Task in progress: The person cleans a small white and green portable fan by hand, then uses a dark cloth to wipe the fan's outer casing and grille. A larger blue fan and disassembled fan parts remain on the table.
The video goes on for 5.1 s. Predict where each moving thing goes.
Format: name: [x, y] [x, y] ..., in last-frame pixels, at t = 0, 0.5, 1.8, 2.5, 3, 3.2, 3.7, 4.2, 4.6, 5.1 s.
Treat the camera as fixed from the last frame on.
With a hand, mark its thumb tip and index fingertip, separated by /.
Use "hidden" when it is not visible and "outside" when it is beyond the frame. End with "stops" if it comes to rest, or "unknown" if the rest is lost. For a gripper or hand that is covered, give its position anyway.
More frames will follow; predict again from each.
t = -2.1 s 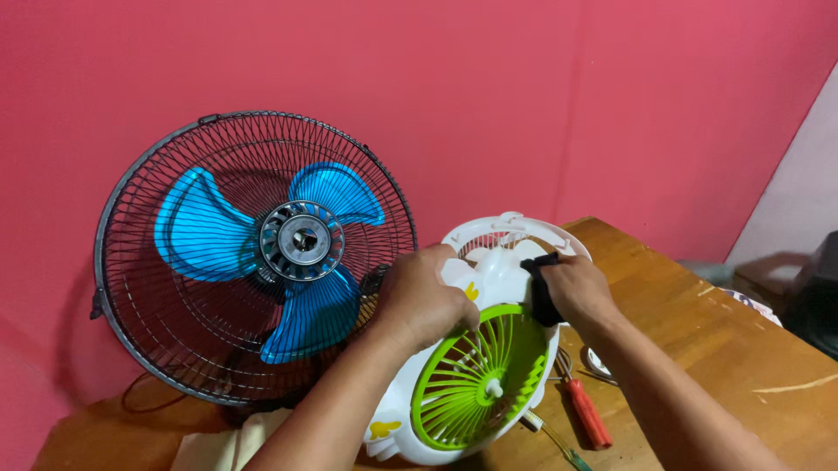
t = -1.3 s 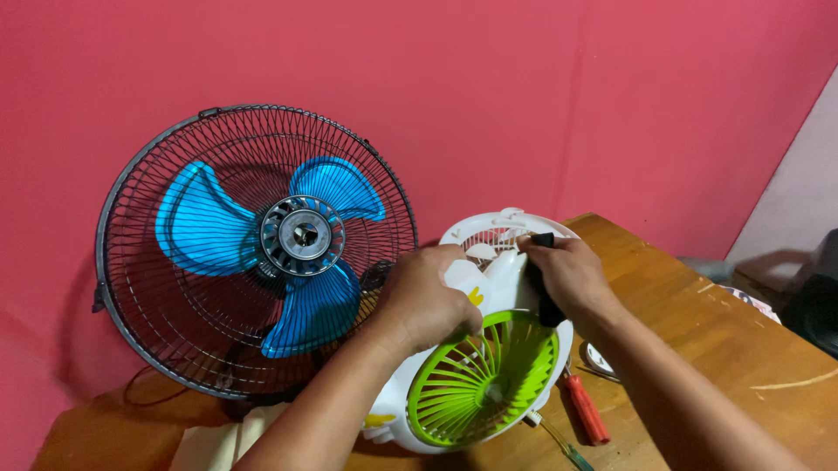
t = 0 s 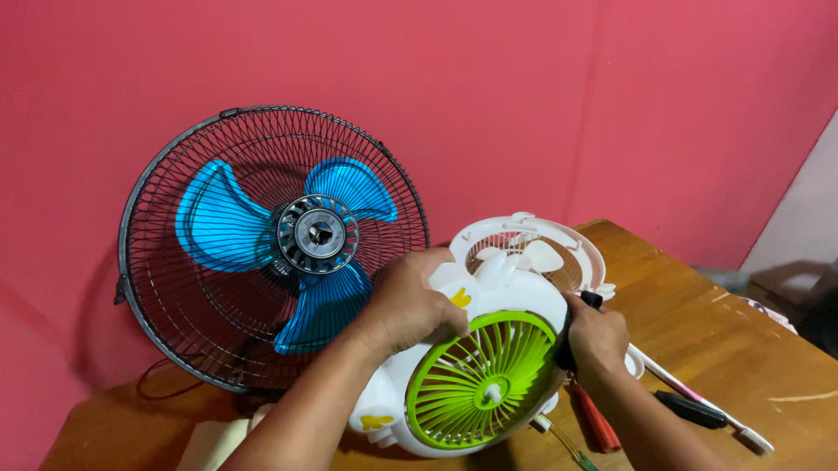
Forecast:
white fan casing with green grille: [471, 369] [468, 371] [478, 359] [506, 359] [476, 379] [474, 378] [472, 376] [485, 376] [501, 385] [493, 372]
dark cloth: [572, 335] [568, 341] [545, 214] [537, 229] [577, 236] [528, 230] [524, 258] [537, 266] [570, 292] [564, 262]
left hand: [464, 325]/[473, 278] [460, 326]/[465, 280] [466, 307]/[463, 257] [503, 324]/[478, 274] [492, 323]/[466, 267] [489, 310]/[469, 262] [494, 312]/[465, 252] [513, 319]/[490, 263] [537, 355]/[515, 281] [519, 335]/[509, 300]
right hand: [565, 284]/[573, 307] [561, 287]/[574, 316] [571, 156]/[551, 192] [511, 216]/[535, 235] [585, 158]/[577, 195] [558, 185]/[537, 208] [516, 250]/[530, 238] [511, 250]/[519, 251] [539, 258]/[561, 280] [548, 224]/[541, 248]

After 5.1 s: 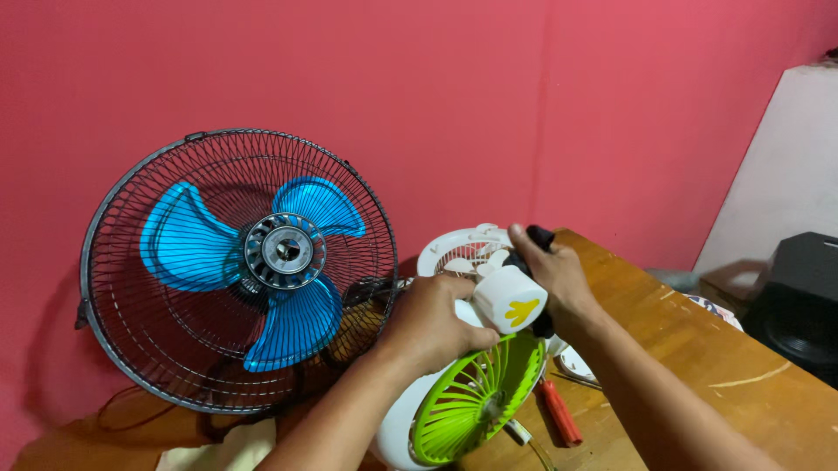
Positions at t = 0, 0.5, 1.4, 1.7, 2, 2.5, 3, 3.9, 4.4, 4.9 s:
white fan casing with green grille: [469, 382] [455, 388] [460, 396] [464, 401] [463, 396] [445, 402] [442, 399] [425, 390] [422, 398] [433, 407]
dark cloth: [534, 272] [463, 248] [469, 244] [472, 259] [503, 261] [464, 284] [476, 303] [489, 368] [520, 313] [545, 344]
left hand: [492, 344]/[481, 310] [462, 324]/[451, 307] [485, 336]/[464, 309] [482, 348]/[468, 323] [499, 347]/[484, 317] [463, 322]/[453, 306] [453, 324]/[457, 303] [432, 327]/[422, 309] [430, 345]/[425, 318] [444, 358]/[434, 325]
right hand: [517, 236]/[512, 259] [451, 231]/[468, 231] [457, 187]/[460, 212] [461, 257]/[484, 255] [477, 232]/[483, 247] [449, 293]/[451, 262] [473, 329]/[465, 290] [484, 368]/[472, 337] [507, 300]/[524, 288] [530, 300]/[540, 298]

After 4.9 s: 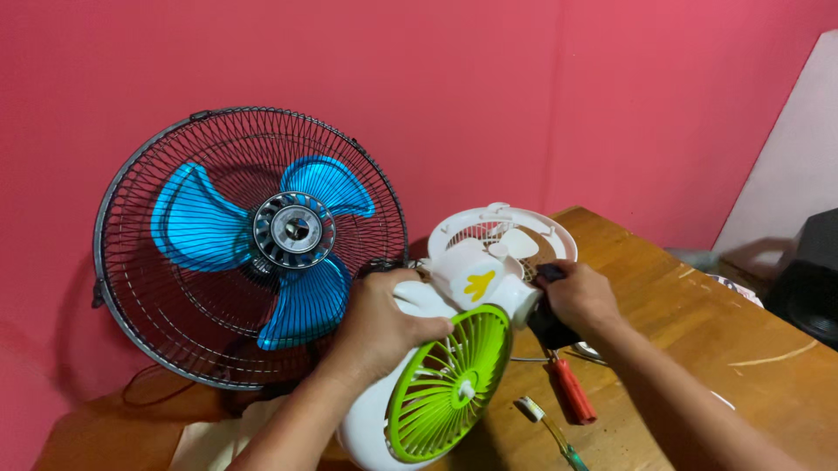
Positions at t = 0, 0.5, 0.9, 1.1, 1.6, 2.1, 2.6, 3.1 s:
white fan casing with green grille: [437, 374] [455, 408] [447, 417] [424, 430] outside outside outside outside
dark cloth: [550, 317] [580, 351] [485, 431] [513, 421] [477, 425] [430, 450] [456, 430] [491, 373]
left hand: [449, 327]/[439, 295] outside outside outside outside outside outside outside/[146, 465]
right hand: [536, 274]/[546, 271] [565, 321]/[579, 307] [508, 430]/[502, 426] [490, 399]/[482, 380] [431, 411]/[443, 409] [399, 441]/[410, 423] [442, 423]/[448, 415] [482, 322]/[472, 344]

